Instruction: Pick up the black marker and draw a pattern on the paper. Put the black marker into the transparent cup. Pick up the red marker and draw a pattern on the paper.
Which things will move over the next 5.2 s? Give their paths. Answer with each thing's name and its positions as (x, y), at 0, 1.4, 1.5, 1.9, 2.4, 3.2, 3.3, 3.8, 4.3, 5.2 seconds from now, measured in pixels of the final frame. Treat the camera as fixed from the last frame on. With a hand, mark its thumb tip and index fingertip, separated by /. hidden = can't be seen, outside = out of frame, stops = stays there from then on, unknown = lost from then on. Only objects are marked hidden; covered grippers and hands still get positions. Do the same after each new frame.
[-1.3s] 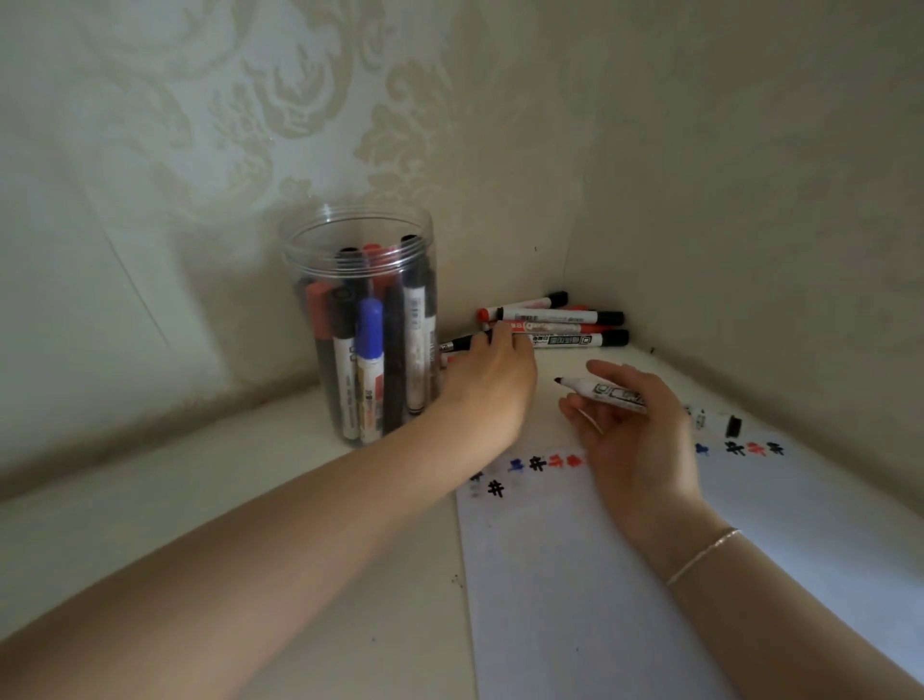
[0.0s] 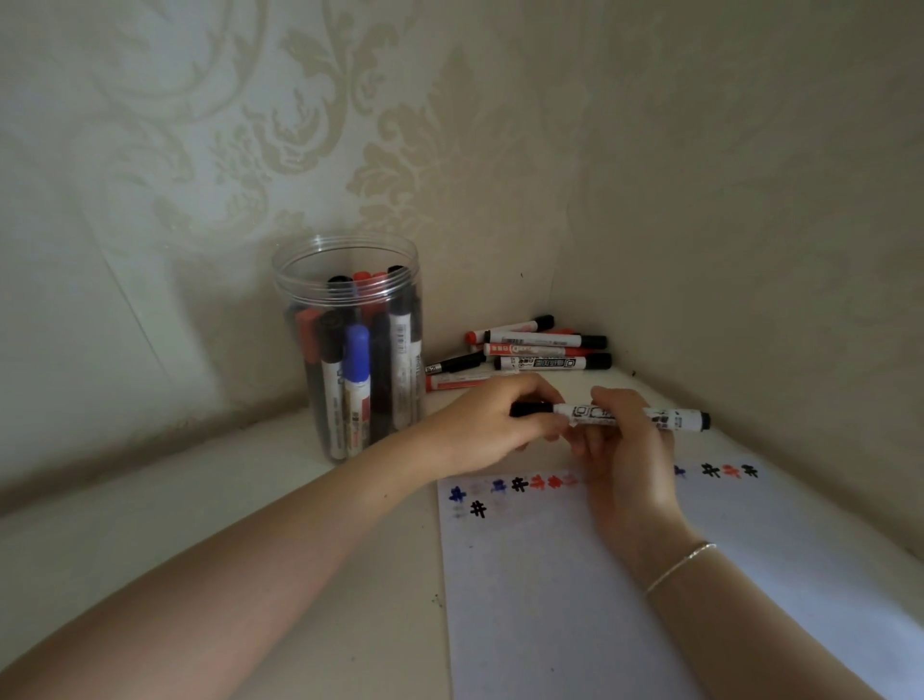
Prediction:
black marker: (618, 416) (606, 347) (553, 245) (343, 161) (369, 243) (345, 293) (343, 290) hidden hidden hidden
black marker cap: (530, 408) (572, 318) (511, 188) hidden hidden (349, 280) (346, 278) stops
red marker: (465, 382) (465, 382) (465, 382) (465, 382) (478, 342) (502, 323) (507, 312) (555, 281) (589, 248) (676, 351)
red marker cap: hidden hidden hidden hidden (449, 344) (470, 319) (473, 324) (499, 344) hidden hidden
left hand: (570, 416)/(571, 408) (615, 308)/(587, 292) (571, 192)/(532, 160) (326, 18)/(317, 9) (431, 142)/(420, 145) (387, 247)/(380, 259) (385, 259)/(361, 248) (340, 273)/(310, 289) (550, 312)/(542, 324) (524, 398)/(536, 373)
right hand: (588, 392)/(606, 419) (611, 338)/(606, 362) (592, 281)/(567, 314) (486, 378)/(464, 354) (499, 363)/(491, 356) (516, 347)/(517, 336) (523, 326)/(534, 314) (584, 246)/(568, 270) (537, 261)/(577, 280) (646, 327)/(677, 344)

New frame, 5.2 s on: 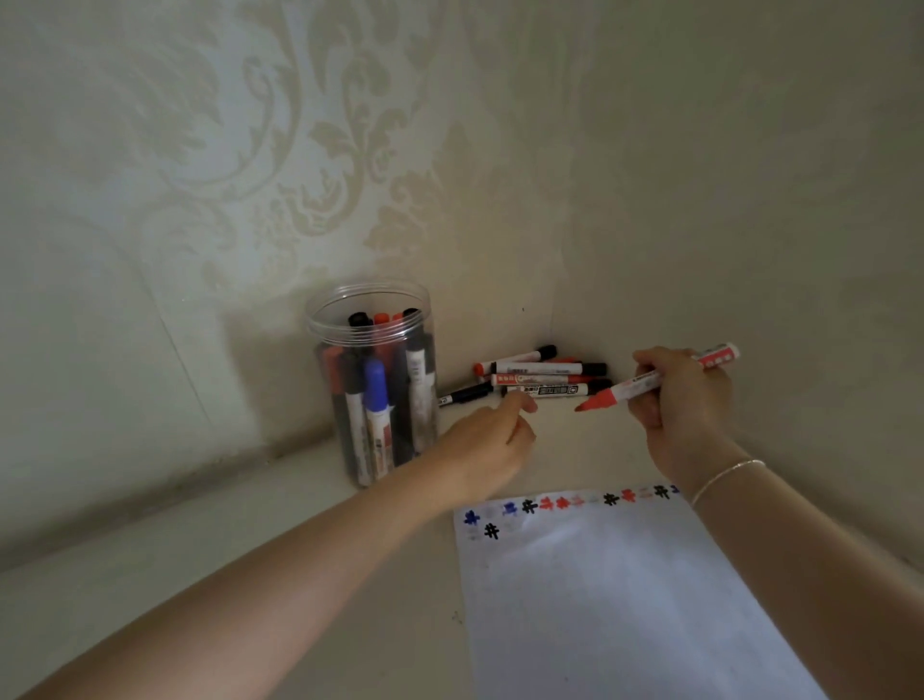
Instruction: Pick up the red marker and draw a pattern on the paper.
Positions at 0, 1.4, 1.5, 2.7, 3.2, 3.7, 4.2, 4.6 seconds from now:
red marker: (657, 378) (556, 465) (554, 466) (551, 466) (602, 458) (637, 451) (584, 446) (569, 453)
red marker cap: hidden (530, 442) (530, 442) (530, 442) (530, 442) (541, 461) (547, 460) (530, 456)
left hand: (529, 425)/(539, 401) (518, 564)/(516, 463) (516, 562)/(514, 463) (515, 562)/(513, 462) (523, 552)/(518, 463) (559, 470)/(563, 451) (569, 465)/(570, 447) (560, 453)/(554, 454)
right hand: (638, 355)/(665, 370) (549, 468)/(556, 483) (546, 469)/(549, 483) (546, 465)/(553, 475) (597, 422)/(618, 451) (627, 409)/(636, 445) (559, 412)/(581, 446) (637, 406)/(642, 440)

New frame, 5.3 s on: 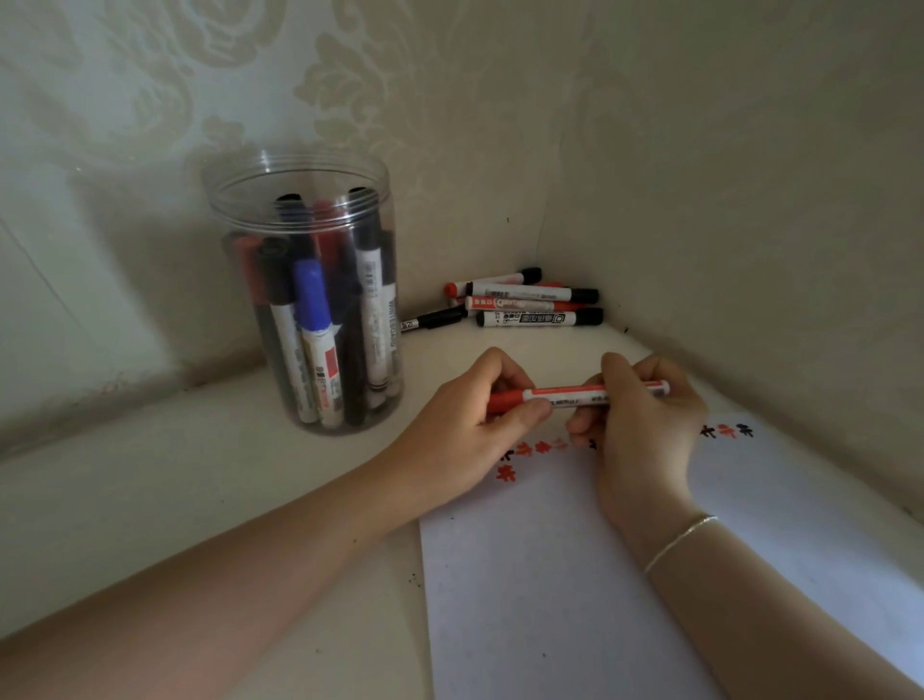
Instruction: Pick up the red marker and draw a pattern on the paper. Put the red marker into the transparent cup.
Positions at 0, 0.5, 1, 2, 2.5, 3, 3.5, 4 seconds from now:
red marker: (580, 395) (584, 257) outside (275, 55) (249, 61) (284, 68) (302, 85) (282, 203)
red marker cap: (504, 403) (532, 223) outside outside outside outside outside (266, 139)
black marker with zigzag label: (533, 292) (544, 291) (555, 291) (420, 159) (421, 142) (420, 134) (380, 97) (355, 89)
black marker cap: (585, 296) (586, 294) (588, 292) (441, 244) (462, 212) (482, 180) (437, 148) hidden
left hand: (551, 400)/(538, 395) (578, 241)/(562, 184) outside outside outside outside (250, 151)/(290, 161) (266, 189)/(271, 200)
right hand: (605, 361)/(630, 392) (577, 243)/(587, 254) (484, 310)/(478, 282) (347, 120)/(353, 108) (321, 205)/(327, 192) (303, 169)/(336, 164) (265, 155)/(268, 128) (255, 132)/(265, 126)

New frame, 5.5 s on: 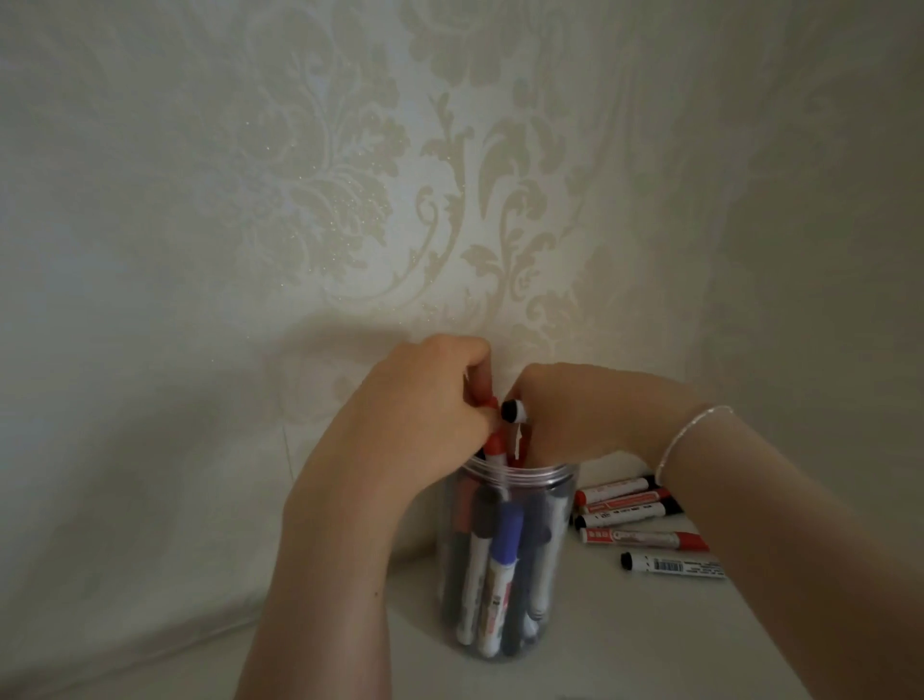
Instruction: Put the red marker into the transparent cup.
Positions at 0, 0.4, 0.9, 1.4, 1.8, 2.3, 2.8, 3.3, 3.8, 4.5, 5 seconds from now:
red marker: (497, 465) (499, 471) (506, 464) (511, 469) (549, 528) hidden hidden hidden (545, 508) (528, 498) hidden
red marker cap: (492, 430) (494, 433) (505, 423) (510, 429) (542, 486) hidden hidden hidden hidden (521, 487) hidden
black marker with zigzag label: (541, 419) (542, 415) (624, 426) (626, 441) (724, 495) (714, 528) (718, 536) (712, 528) (709, 518) (690, 512) (646, 494)
black marker cap: hidden hidden hidden (702, 490) (834, 565) (821, 620) (817, 631) (805, 619) (795, 607) (771, 599) (681, 583)
transparent cup: (505, 546) (505, 546) (505, 546) (505, 546) (550, 533) (544, 552) (559, 542) (555, 537) (546, 523) (531, 522) (518, 526)
left hand: (496, 415)/(484, 409) (507, 428)/(488, 417) (511, 422)/(519, 386) (520, 459)/(528, 418) (537, 506)/(567, 488) (551, 573)/(528, 538) (574, 458)/(547, 444) (550, 475)/(543, 463) (524, 462)/(541, 444) (528, 503)/(546, 503) (534, 449)/(553, 455)
right hand: (497, 445)/(521, 444) (502, 447)/(528, 440) (529, 471)/(567, 455) (551, 431)/(532, 413) (626, 500)/(605, 470) (594, 500)/(584, 507) (614, 514)/(589, 500) (609, 504)/(573, 485) (601, 480)/(586, 481) (583, 474)/(565, 481) (550, 420)/(552, 437)

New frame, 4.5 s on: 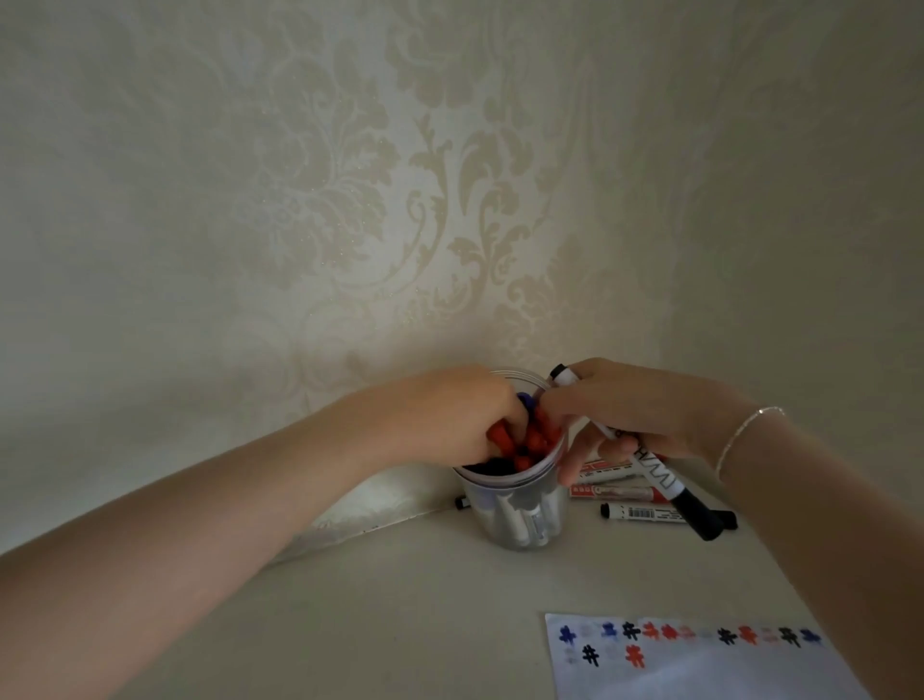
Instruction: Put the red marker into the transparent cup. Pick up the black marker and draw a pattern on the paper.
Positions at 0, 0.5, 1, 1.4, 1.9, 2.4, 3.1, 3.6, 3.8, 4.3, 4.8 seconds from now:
black marker with zigzag label: (637, 450) (606, 441) (652, 385) (689, 419) (723, 489) (692, 474) (687, 475) (700, 484) (701, 483) (759, 509) (782, 548)
black marker cap: (697, 514) (633, 510) (640, 520) (647, 529) (656, 540) (643, 529) (629, 516) (642, 527) (648, 532) (664, 546) (664, 546)
transparent cup: (511, 468) (502, 474) (493, 456) stops
left hand: (505, 447)/(522, 450) (512, 406)/(528, 411) (657, 437)/(582, 442) (674, 449)/(685, 470) (707, 511)/(704, 543) (673, 505)/(683, 530) (656, 523)/(666, 500) (675, 507)/(663, 557) (682, 515)/(663, 561) (636, 542)/(644, 510) (655, 694)/(660, 591)
right hand: (550, 423)/(538, 432) (525, 383)/(529, 398) (643, 310)/(656, 331) (630, 400)/(660, 428) (669, 457)/(681, 496) (628, 467)/(636, 486) (621, 470)/(626, 483) (635, 490)/(663, 520) (629, 499)/(629, 521) (697, 501)/(709, 518) (680, 530)/(698, 540)

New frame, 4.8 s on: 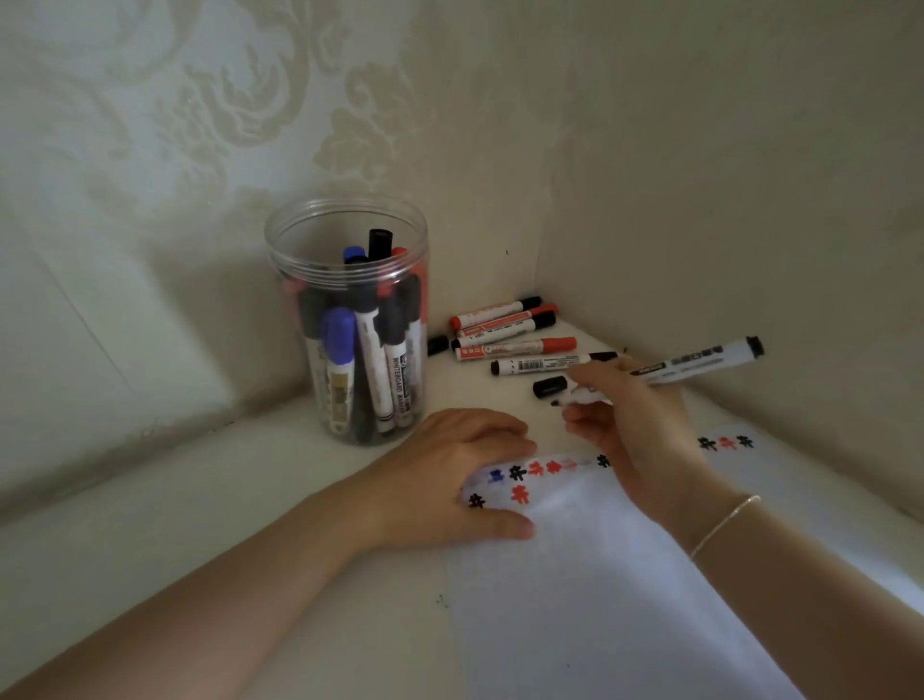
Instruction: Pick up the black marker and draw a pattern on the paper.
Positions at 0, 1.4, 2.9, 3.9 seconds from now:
black marker with zigzag label: (658, 374) (608, 411) (689, 400) (671, 403)
black marker cap: (550, 387) (550, 387) (567, 390) (576, 393)
left hand: (536, 527)/(545, 434) (534, 547)/(557, 441) (578, 392)/(570, 381) (587, 409)/(591, 391)
right hand: (565, 373)/(581, 379) (547, 436)/(565, 454) (659, 361)/(655, 377) (648, 374)/(662, 404)

